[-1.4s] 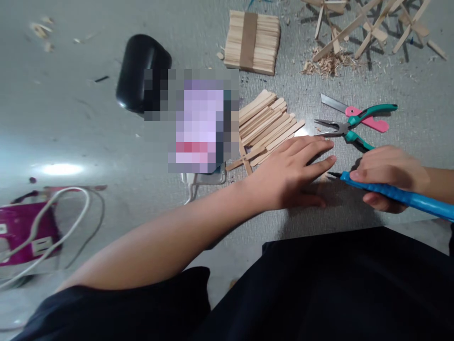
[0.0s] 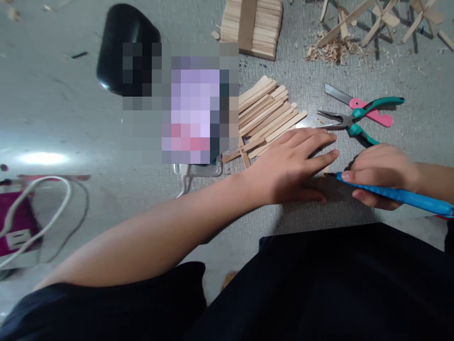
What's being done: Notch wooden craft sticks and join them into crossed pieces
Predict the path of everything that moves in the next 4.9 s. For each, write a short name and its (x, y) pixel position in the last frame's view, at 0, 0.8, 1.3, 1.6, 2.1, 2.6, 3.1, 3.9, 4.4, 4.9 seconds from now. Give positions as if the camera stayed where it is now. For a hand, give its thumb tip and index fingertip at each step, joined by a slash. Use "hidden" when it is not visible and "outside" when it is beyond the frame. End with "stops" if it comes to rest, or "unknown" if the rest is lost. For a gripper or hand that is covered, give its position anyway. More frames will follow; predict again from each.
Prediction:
blue utility knife: (392, 192) (398, 191) (393, 192) (392, 192) (391, 200) (393, 195) (393, 191) (387, 207) (372, 221) (398, 201)
right hand: (351, 192)/(341, 188) (358, 195)/(348, 186) (353, 195)/(344, 188) (353, 196)/(344, 188) (348, 191)/(342, 191) (355, 198)/(344, 188) (357, 201)/(342, 190) (346, 197)/(339, 195) (354, 207)/(336, 202) (355, 200)/(351, 194)

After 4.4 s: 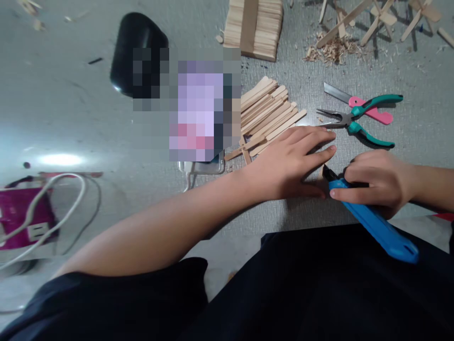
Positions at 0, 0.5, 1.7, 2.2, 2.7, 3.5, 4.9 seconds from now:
blue utility knife: (370, 218) (397, 198) (389, 182) (390, 187) (390, 188) (389, 190) (390, 204)
right hand: (353, 205)/(334, 199) (354, 198)/(349, 192) (345, 188)/(335, 177) (345, 183)/(339, 179) unknown

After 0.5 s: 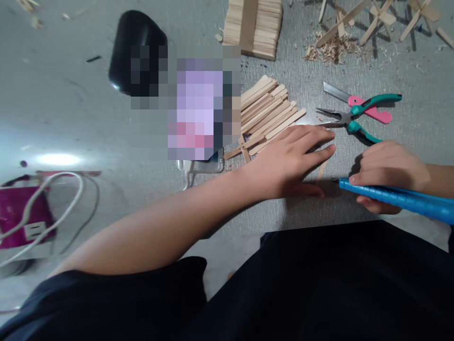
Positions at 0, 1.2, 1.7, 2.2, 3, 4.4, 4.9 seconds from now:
blue utility knife: (396, 197) (389, 181) (389, 186) (389, 187) (389, 189) (389, 203) (389, 199)
right hand: (353, 197)/(349, 191) (344, 187)/(335, 176) (344, 182)/(338, 178) unknown

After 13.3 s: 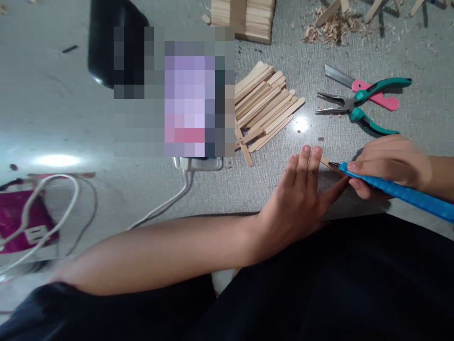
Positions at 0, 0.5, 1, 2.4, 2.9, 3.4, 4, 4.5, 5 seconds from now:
left hand: (323, 223)/(351, 168) (325, 220)/(356, 170) (325, 211)/(354, 169) (330, 208)/(345, 165) (331, 213)/(350, 164) (328, 214)/(351, 166) (329, 208)/(349, 165) (325, 203)/(343, 166) (326, 215)/(345, 167)

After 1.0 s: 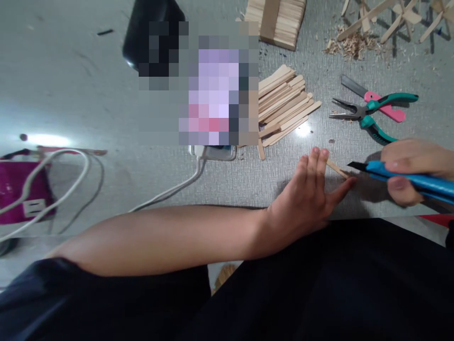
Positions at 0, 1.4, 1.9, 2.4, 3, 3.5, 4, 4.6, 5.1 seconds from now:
left hand: (326, 213)/(359, 172) (332, 210)/(350, 169) (332, 215)/(356, 168) (329, 216)/(357, 169) (331, 210)/(356, 168) (328, 205)/(348, 169) (327, 217)/(351, 170) (328, 207)/(353, 170) (334, 208)/(354, 167)

